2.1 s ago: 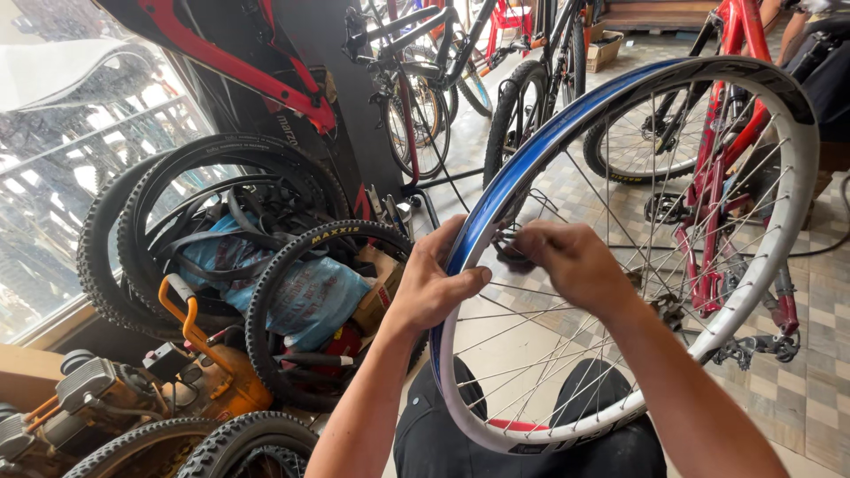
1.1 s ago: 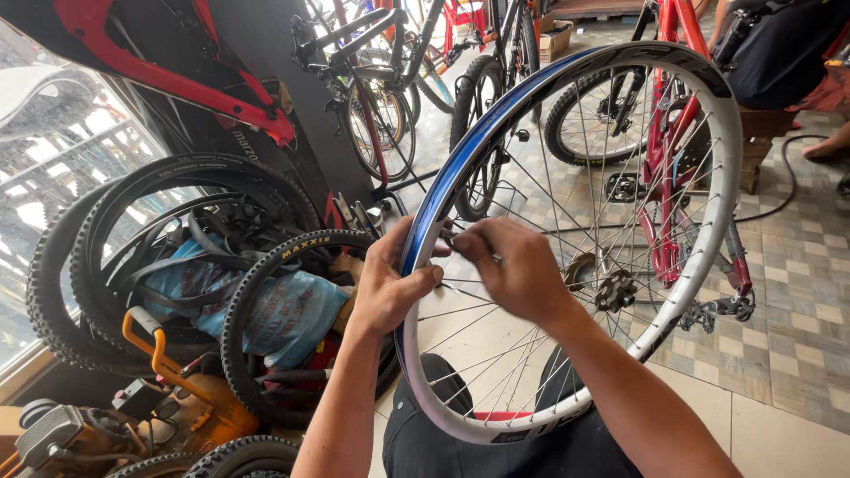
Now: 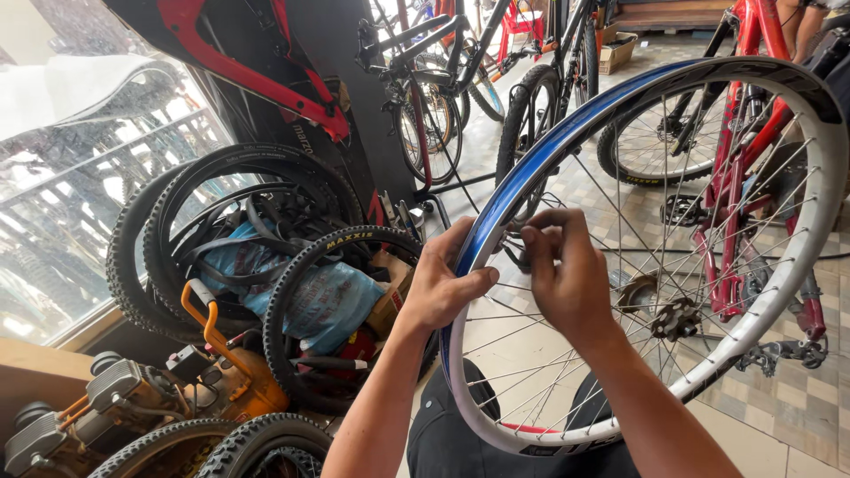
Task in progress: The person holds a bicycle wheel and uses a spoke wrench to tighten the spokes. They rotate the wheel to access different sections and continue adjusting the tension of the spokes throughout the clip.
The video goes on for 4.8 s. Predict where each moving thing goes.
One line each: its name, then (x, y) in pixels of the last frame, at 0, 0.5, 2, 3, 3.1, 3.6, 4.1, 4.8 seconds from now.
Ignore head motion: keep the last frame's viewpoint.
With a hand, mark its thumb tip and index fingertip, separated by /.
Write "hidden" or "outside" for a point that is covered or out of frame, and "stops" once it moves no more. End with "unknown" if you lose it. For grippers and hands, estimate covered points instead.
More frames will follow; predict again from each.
left hand: (492, 276)/(494, 243) (489, 278)/(499, 229) (496, 275)/(502, 238) (495, 277)/(502, 232) (497, 276)/(501, 233) (495, 275)/(503, 235) (500, 269)/(506, 228) (503, 271)/(513, 228)
right hand: (526, 231)/(536, 225) (522, 237)/(523, 227) (517, 264)/(542, 237) (524, 258)/(543, 239) (533, 251)/(554, 238) (523, 259)/(546, 236) (516, 264)/(541, 232) (529, 254)/(551, 232)

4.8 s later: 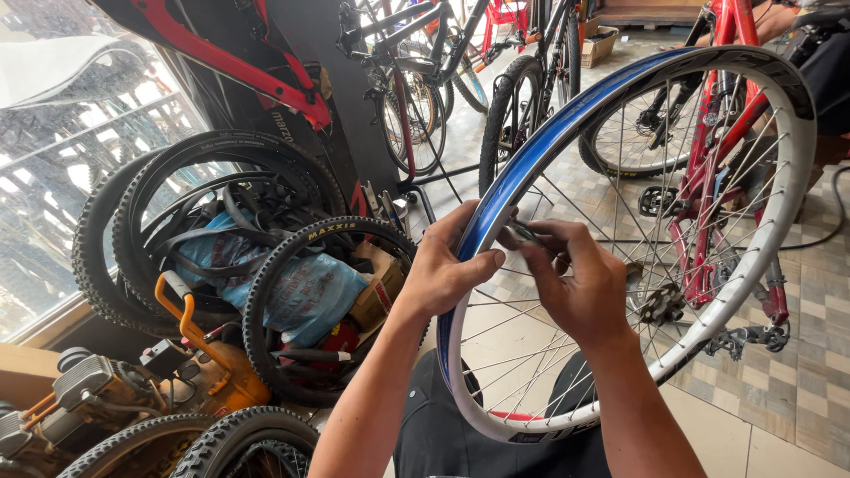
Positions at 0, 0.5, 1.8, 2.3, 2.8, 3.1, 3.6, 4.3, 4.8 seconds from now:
silver bicycle wheel with blue rim tape: (627, 248) (631, 248) (622, 240) (602, 258) (614, 251) (616, 255) (617, 255) (605, 255) (603, 249)
small dark spoke wrench: (522, 232) (523, 233) (557, 191) (512, 210) (524, 213) (533, 211) (536, 217) (541, 207) (541, 201)
left hand: (495, 260)/(505, 217) (498, 262)/(510, 216) (485, 341)/(481, 279) (471, 281)/(475, 217) (490, 271)/(490, 212) (511, 252)/(517, 196) (517, 248)/(520, 194) (514, 244)/(513, 191) (515, 246)/(510, 194)
right hand: (521, 243)/(544, 220) (526, 247)/(544, 224) (567, 199)/(572, 184) (523, 222)/(528, 200) (527, 217)/(525, 206) (553, 210)/(555, 191) (555, 186)/(561, 184) (535, 210)/(553, 201) (555, 197)/(546, 184)

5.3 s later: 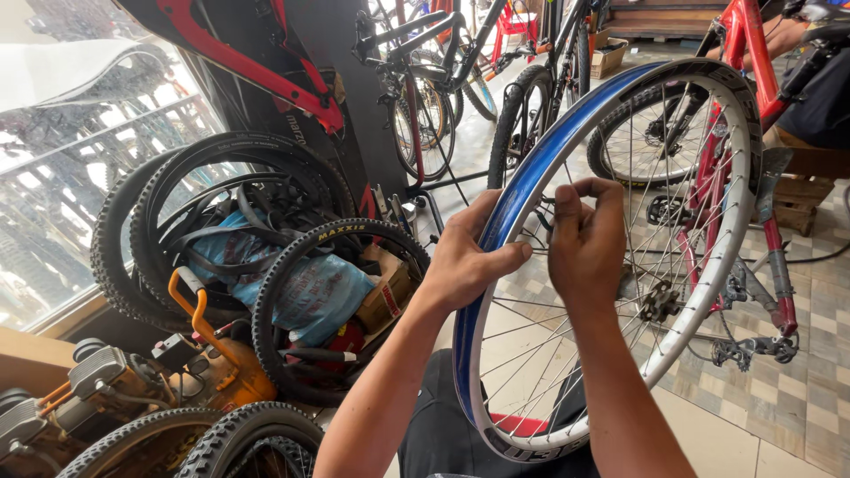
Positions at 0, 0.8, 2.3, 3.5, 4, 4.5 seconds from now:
right hand: (558, 186)/(571, 190) (569, 198)/(581, 191) (553, 193)/(557, 219) (546, 201)/(547, 211) (532, 214)/(572, 213) (570, 203)/(566, 199)

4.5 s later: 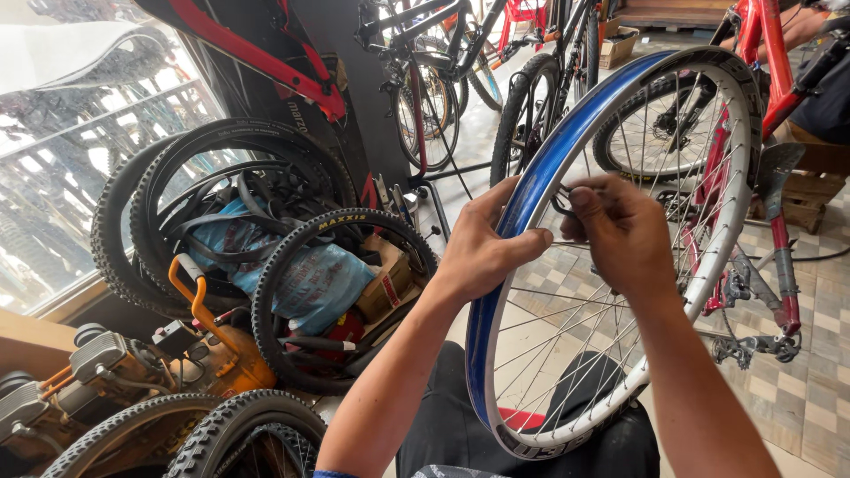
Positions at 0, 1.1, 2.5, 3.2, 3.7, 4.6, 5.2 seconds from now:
silver bicycle wheel with blue rim tape: (614, 254) (605, 262) (612, 258) (617, 255) (622, 256) (629, 252) (634, 249)
small dark spoke wrench: (564, 202) (565, 202) (566, 208) (574, 206) (574, 209) (586, 204) (590, 202)
left hand: (544, 242)/(539, 192) (545, 245)/(538, 190) (546, 243)/(547, 193) (551, 244)/(547, 196) (554, 244)/(553, 194) (558, 235)/(551, 183) (557, 230)/(550, 181)
right hand: (580, 194)/(575, 191) (568, 206)/(572, 189) (564, 211)/(591, 194) (577, 209)/(607, 194) (563, 221)/(596, 198) (603, 191)/(596, 193) (577, 210)/(599, 187)

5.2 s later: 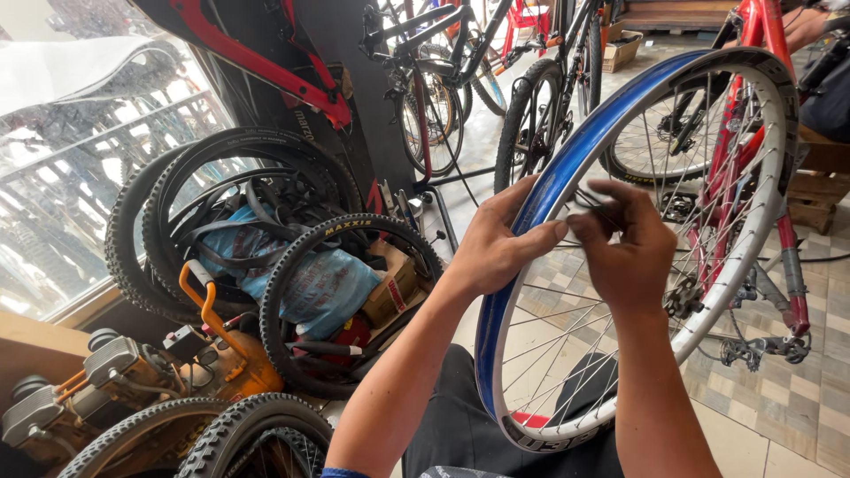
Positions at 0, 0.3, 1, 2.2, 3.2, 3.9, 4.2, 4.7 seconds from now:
small dark spoke wrench: (592, 204) (598, 206) (600, 203) (604, 208) (624, 142) (550, 224) (559, 224) (569, 222)
left hand: (560, 231)/(553, 184) (571, 236)/(562, 182) (570, 238)/(566, 187) (579, 238)/(574, 185) (522, 272)/(541, 185) (512, 276)/(519, 197) (523, 277)/(534, 196) (525, 276)/(532, 194)
right hand: (580, 212)/(601, 189) (616, 193)/(625, 195) (589, 214)/(619, 195) (593, 219)/(629, 192) (636, 138)/(630, 146) (556, 239)/(561, 223) (564, 229)/(568, 216) (574, 239)/(579, 221)

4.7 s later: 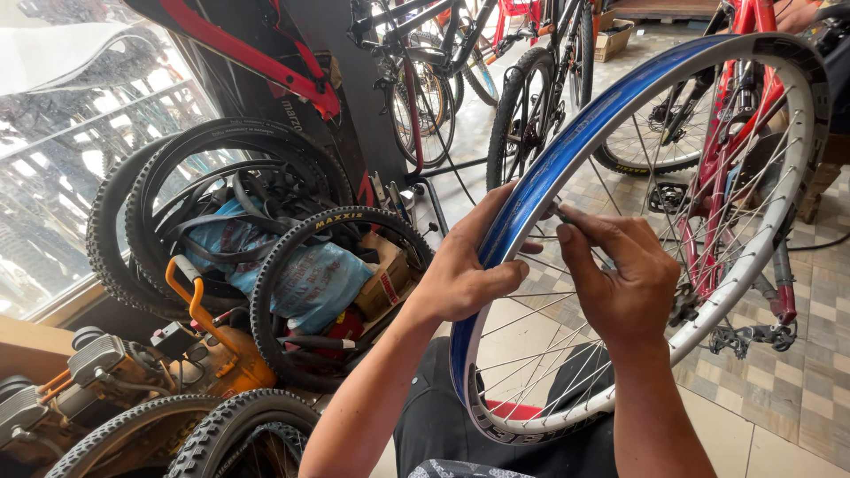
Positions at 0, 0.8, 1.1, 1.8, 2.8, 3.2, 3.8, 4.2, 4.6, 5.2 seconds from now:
silver bicycle wheel with blue rim tape: (640, 240) (639, 247) (613, 247) (607, 254) (640, 250) (647, 245) (635, 250) (645, 244) (641, 247) (636, 241)
small dark spoke wrench: (560, 212) (574, 218) (577, 202) (571, 203) (593, 221) (583, 226) (581, 216) (590, 220) (589, 213) (584, 197)
left hand: (515, 270)/(522, 184) (547, 249)/(546, 195) (558, 232)/(548, 185) (557, 239)/(544, 175) (562, 256)/(562, 186) (554, 257)/(551, 196) (558, 250)/(551, 183) (565, 254)/(561, 189) (561, 246)/(558, 181) (559, 236)/(559, 183)
right hand: (565, 230)/(570, 212) (556, 235)/(599, 211) (549, 213)/(609, 207) (573, 212)/(571, 203) (574, 224)/(599, 208) (608, 197)/(579, 236) (564, 216)/(596, 203) (609, 185)/(588, 236) (562, 226)/(609, 200) (584, 199)/(589, 207)

